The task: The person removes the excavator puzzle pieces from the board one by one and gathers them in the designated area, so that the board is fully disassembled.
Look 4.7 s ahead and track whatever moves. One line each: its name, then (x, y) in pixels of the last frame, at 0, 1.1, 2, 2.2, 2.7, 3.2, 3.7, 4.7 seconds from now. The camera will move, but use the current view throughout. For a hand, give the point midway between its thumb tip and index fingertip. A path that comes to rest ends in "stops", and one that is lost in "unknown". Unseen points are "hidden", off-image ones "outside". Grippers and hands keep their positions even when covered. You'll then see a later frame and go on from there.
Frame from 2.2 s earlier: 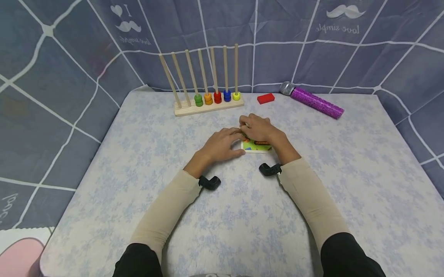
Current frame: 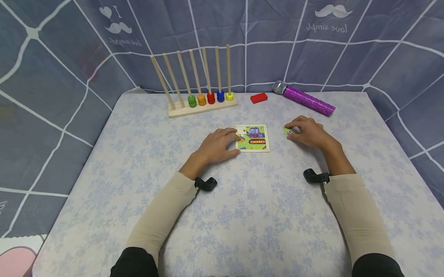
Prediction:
green puzzle piece with blue cab window: (253, 131) hidden (250, 129) (250, 129) (250, 130) (251, 128) (290, 122) (301, 131)
right hand: (285, 132) (242, 130) (245, 129) (247, 128) (248, 127) (248, 125) (292, 122) (302, 125)

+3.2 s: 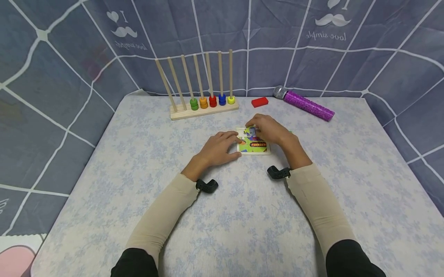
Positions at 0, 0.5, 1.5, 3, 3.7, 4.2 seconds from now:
green puzzle piece with blue cab window: (252, 131) (290, 126) (301, 135) stops
green corner puzzle piece with blue cab edge: (262, 133) (262, 133) (262, 133) (262, 131) (264, 131) (284, 125)
right hand: (249, 128) (293, 125) (302, 129) (256, 133) (257, 134) (279, 129)

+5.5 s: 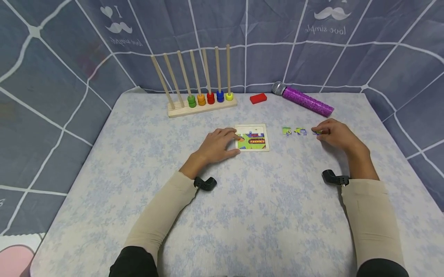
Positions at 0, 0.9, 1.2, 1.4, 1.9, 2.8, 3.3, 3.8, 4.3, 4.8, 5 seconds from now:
green puzzle piece with orange bucket: (243, 138) (243, 138) (243, 138) (243, 138) (242, 138) (242, 138) (242, 135) (269, 129) (289, 142) stops
right hand: (314, 133) (289, 123) (247, 131) (241, 136) (242, 137) (242, 137) (242, 134) (271, 128) (292, 144) stops

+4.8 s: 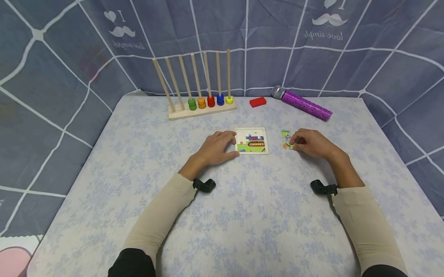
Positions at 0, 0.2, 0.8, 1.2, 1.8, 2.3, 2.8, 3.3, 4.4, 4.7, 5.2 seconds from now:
blue, purple and red puzzle piece: (252, 141) (252, 141) (252, 141) (252, 141) (252, 141) (252, 141) (249, 138) (249, 135) (303, 144) stops
right hand: (291, 146) (291, 146) (291, 146) (292, 145) (275, 135) (247, 140) (246, 139) (247, 135) (304, 147) stops

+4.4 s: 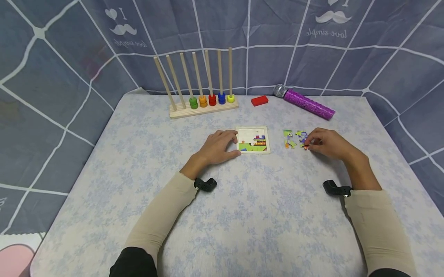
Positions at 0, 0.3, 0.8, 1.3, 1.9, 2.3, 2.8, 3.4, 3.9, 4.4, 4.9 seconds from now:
puzzle piece with purple body and red track: (261, 139) (261, 139) (261, 139) (261, 139) (261, 139) (259, 139) (258, 137) (262, 130) (313, 136) (320, 145) (320, 146)
right hand: (306, 147) (306, 148) (307, 148) (284, 135) (256, 139) (256, 140) (256, 139) (260, 131) (312, 136) (321, 147) (320, 147)

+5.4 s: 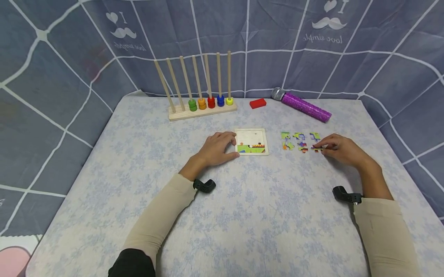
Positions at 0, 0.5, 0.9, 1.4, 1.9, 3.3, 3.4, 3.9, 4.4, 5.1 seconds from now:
green corner puzzle piece with blue patch: (242, 149) (242, 149) (242, 149) (242, 148) (245, 146) (288, 158) (289, 157) (289, 158) (289, 158) hidden
right hand: (317, 149) (305, 145) (254, 142) (241, 148) (239, 148) (289, 161) (289, 161) (289, 161) (290, 162) (254, 150)

